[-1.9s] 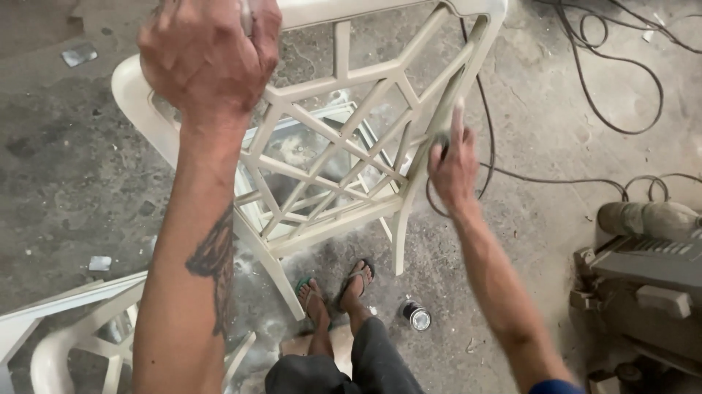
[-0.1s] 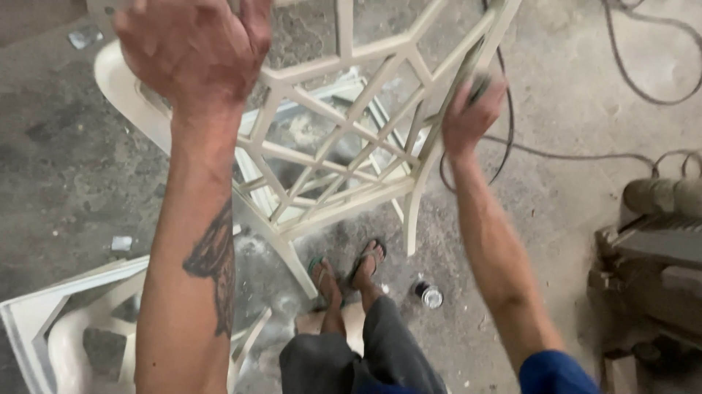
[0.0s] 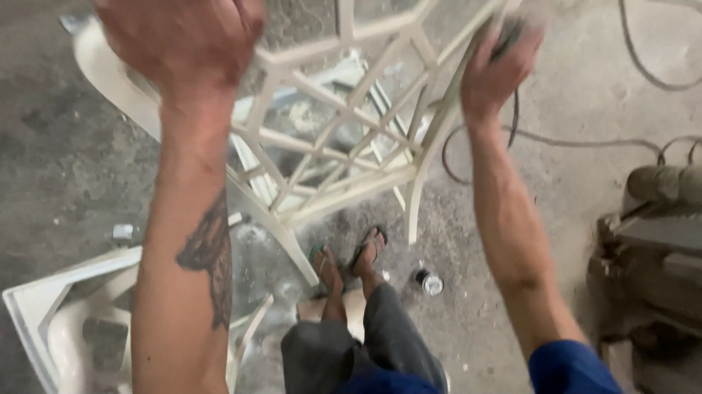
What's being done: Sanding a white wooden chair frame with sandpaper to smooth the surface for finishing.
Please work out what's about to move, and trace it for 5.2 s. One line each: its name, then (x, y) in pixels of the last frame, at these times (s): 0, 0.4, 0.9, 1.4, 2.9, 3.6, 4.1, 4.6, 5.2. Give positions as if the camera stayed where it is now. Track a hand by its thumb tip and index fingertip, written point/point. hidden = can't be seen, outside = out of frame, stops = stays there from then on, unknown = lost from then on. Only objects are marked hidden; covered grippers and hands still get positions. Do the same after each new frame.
white lattice-back wooden chair frame: (324, 129) (322, 132) (329, 150) (400, 253) (424, 334) outside stops
worn grey sandpaper piece: (507, 38) (424, 166) (469, 193) (687, 42) hidden outside outside outside outside
left hand: outside (279, 1)/(231, 1) outside (377, 180)/(312, 154) (464, 350)/(458, 334) outside outside outside outside
right hand: (500, 26)/(514, 18) (422, 167)/(424, 168) (479, 186)/(492, 178) (686, 30)/outside unknown

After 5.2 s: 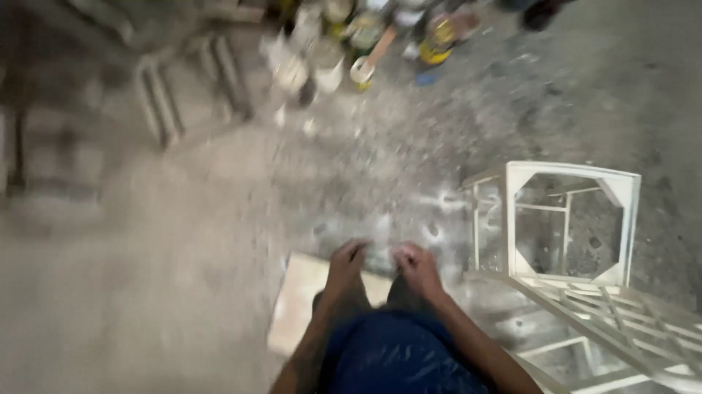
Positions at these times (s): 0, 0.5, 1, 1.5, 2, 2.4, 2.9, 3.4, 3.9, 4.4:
worn grey sandpaper piece: (378, 258) (380, 167) (373, 61) (378, 14) (369, 29) hidden hidden hidden outside outside
left hand: (364, 250)/(370, 243) (366, 171)/(363, 183) (357, 65)/(362, 70) (370, 13)/(370, 22) (379, 29)/(375, 34) outside outside outside outside outside
right hand: (395, 252)/(395, 257) (394, 160)/(388, 159) (385, 42)/(382, 55) (388, 12)/(390, 25) outside/(516, 9) outside outside outside outside outside

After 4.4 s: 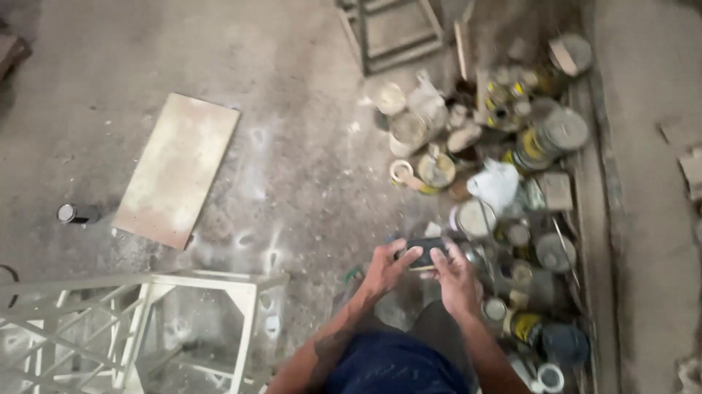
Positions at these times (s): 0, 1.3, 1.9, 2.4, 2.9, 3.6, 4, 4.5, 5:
worn grey sandpaper piece: (395, 252) hidden (248, 92) (231, 80) (195, 133) (107, 161) (12, 169) outside outside
black square scraper pad: (426, 252) (220, 61) (214, 26) (236, 26) (180, 70) (49, 90) outside outside outside
left hand: (421, 246)/(410, 258) (249, 105)/(264, 110) (244, 83)/(255, 91) (231, 71)/(232, 75) (191, 128)/(196, 127) (103, 157)/(106, 159) (2, 164)/(12, 171) outside outside
right hand: (431, 245)/(436, 235) (274, 97)/(279, 93) (256, 69)/(264, 75) (261, 44)/(269, 48) (215, 88)/(221, 91) (106, 114)/(115, 115) (27, 137)/(38, 133) outside/(10, 160) outside

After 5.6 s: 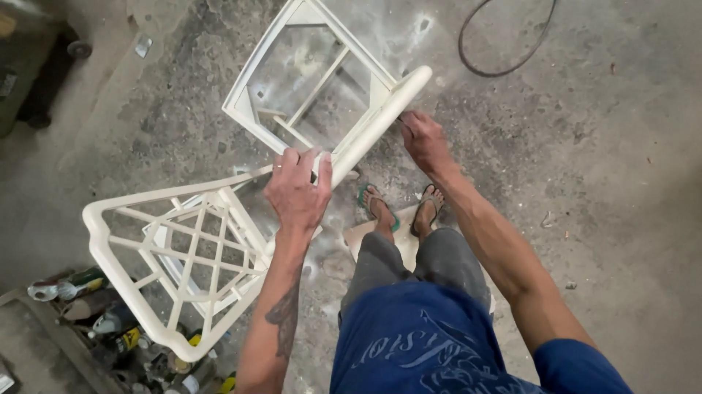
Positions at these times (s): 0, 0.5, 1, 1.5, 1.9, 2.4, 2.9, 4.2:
worn grey sandpaper piece: (315, 173) (318, 170) (318, 168) (322, 170) (318, 171) (330, 224) (312, 261) (404, 230)
black square scraper pad: (404, 120) (404, 118) (396, 127) (409, 112) (411, 129) (428, 157) (367, 225) (493, 254)
left hand: (328, 154)/(316, 152) (326, 148)/(321, 155) (325, 147)/(322, 157) (329, 147)/(326, 156) (325, 146)/(323, 149) (351, 209)/(328, 193) (325, 252)/(325, 248) (407, 223)/(402, 211)
right hand: (400, 123)/(401, 120) (407, 127)/(407, 132) (393, 149)/(391, 147) (407, 126)/(404, 125) (412, 133)/(411, 131) (426, 160)/(430, 156) (365, 230)/(372, 216) (495, 251)/(498, 252)

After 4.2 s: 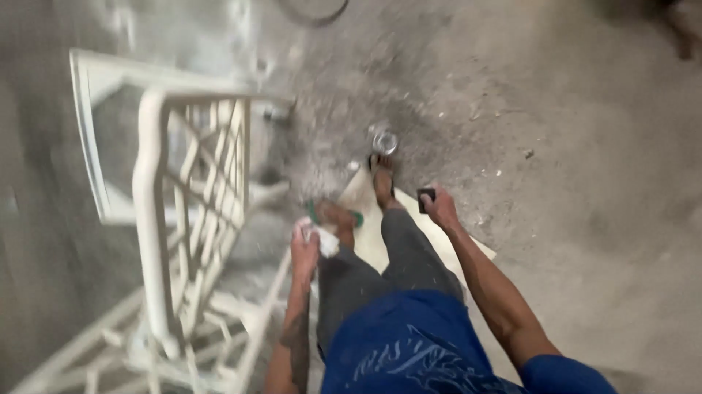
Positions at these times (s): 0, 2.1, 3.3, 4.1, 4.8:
worn grey sandpaper piece: (321, 240) (276, 195) (295, 149) (283, 144) (274, 158)
left hand: (317, 232)/(310, 221) (272, 191)/(269, 189) (290, 149)/(287, 146) (271, 155)/(251, 148) (268, 159)/(274, 162)
right hand: (425, 196)/(430, 194) (260, 171)/(245, 169) (355, 135)/(355, 126) (286, 147)/(278, 145) (283, 166)/(267, 154)

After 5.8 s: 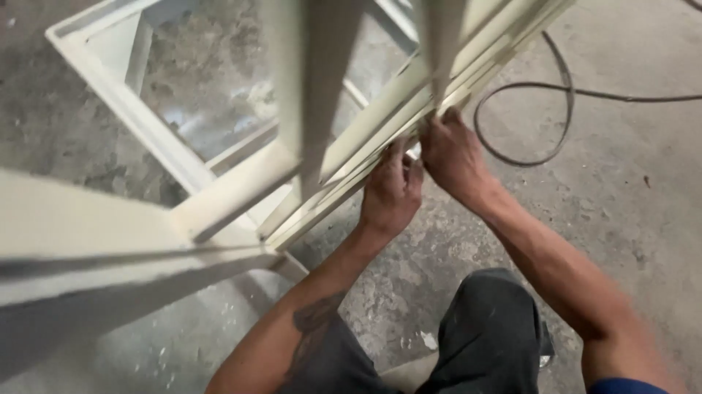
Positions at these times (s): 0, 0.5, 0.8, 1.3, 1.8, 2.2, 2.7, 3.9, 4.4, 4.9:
worn grey sandpaper piece: (422, 134) (438, 125) (455, 150) (458, 164) (456, 117) (439, 126) (436, 129) (422, 136) (490, 113) (488, 142)
left hand: (422, 160)/(409, 137) (417, 159)/(405, 137) (436, 169)/(432, 141) (443, 179)/(439, 179) (479, 225)/(469, 223) (479, 225)/(473, 220) (494, 227)/(484, 226) (511, 237)/(503, 230) (492, 228)/(491, 222) (444, 170)/(449, 139)
right hand: (418, 136)/(420, 127) (448, 136)/(439, 122) (467, 164)/(455, 147) (458, 166)/(452, 163) (456, 122)/(446, 116) (450, 118)/(433, 118) (442, 136)/(428, 133) (446, 139)/(426, 132) (494, 120)/(481, 109) (482, 130)/(478, 131)

